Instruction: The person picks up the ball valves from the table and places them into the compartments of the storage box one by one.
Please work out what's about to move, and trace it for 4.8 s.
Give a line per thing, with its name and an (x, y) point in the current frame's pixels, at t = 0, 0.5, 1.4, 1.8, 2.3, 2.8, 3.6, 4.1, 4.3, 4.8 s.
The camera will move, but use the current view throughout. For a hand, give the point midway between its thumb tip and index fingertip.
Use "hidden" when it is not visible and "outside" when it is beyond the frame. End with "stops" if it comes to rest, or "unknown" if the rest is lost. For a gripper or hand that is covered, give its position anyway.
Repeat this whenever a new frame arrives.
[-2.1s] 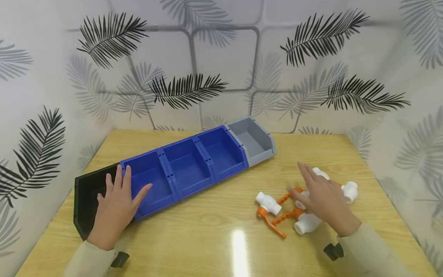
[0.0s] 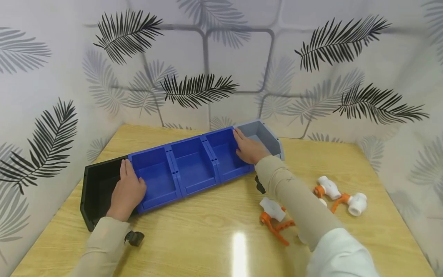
black, blue and grey compartment storage box: (187, 168) (187, 167) (194, 164) (202, 161) (211, 159) (222, 158) (230, 156) (234, 156) stops
left hand: (141, 165) (141, 166) (150, 157) (158, 152) (168, 148) (179, 144) (188, 140) (192, 140) stops
right hand: (235, 140) (236, 140) (245, 140) (252, 140) (261, 142) (271, 143) (279, 145) (283, 146) stops

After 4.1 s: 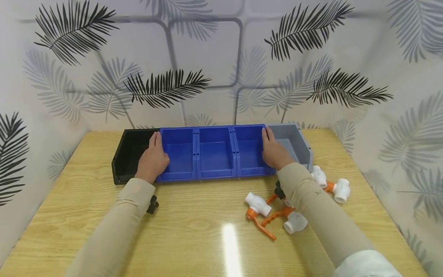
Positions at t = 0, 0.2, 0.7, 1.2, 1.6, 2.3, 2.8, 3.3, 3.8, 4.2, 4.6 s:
black, blue and grey compartment storage box: (213, 154) (213, 154) (214, 154) (213, 155) (214, 157) (213, 158) (214, 161) stops
left hand: (167, 141) (167, 141) (167, 143) (167, 143) (167, 144) (167, 146) (166, 148) (166, 150) (167, 150) (167, 150) (152, 142)
right hand: (261, 139) (261, 139) (261, 139) (261, 140) (262, 141) (263, 143) (264, 146) (264, 147) (263, 147) (262, 146) (278, 149)

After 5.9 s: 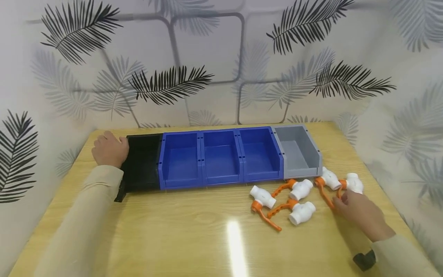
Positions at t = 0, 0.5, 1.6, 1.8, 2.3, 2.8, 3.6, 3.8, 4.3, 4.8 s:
white ball valve with orange handle: (352, 184) (347, 184) (349, 183) (350, 183) (350, 182) (340, 169) (303, 153) (299, 149) (291, 144) (287, 148)
right hand: (329, 198) (327, 196) (334, 196) (335, 194) (336, 192) (327, 182) (296, 167) (292, 163) (288, 159) (285, 159)

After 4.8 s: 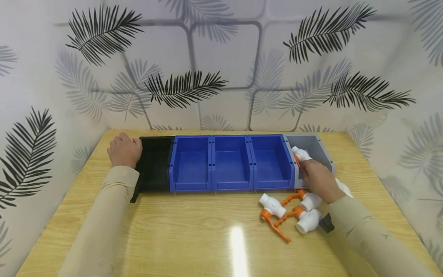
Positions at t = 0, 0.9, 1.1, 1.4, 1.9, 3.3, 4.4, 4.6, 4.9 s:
right hand: (296, 167) (296, 168) (296, 168) (294, 168) (294, 168) (301, 173) (270, 221) stops

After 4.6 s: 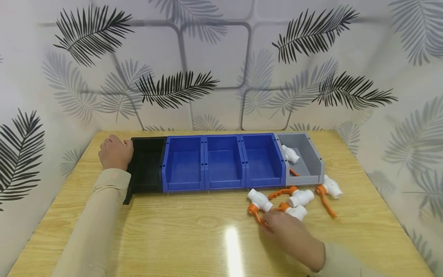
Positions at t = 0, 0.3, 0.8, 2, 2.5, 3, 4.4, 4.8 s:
white ball valve with orange handle: (258, 204) (258, 204) (258, 204) (258, 202) (257, 203) (257, 204) (269, 183) (267, 172)
right hand: (260, 219) (261, 219) (262, 221) (263, 216) (262, 216) (262, 217) (272, 197) (270, 185)

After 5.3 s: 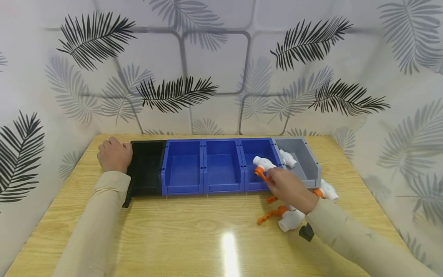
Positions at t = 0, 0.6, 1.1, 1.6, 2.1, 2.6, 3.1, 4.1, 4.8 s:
white ball valve with orange handle: (263, 168) (254, 164) (253, 163) (253, 161) (252, 160) (252, 158) (252, 158) stops
right hand: (264, 179) (257, 176) (255, 173) (252, 172) (251, 172) (250, 169) (250, 169) (251, 171) (259, 195)

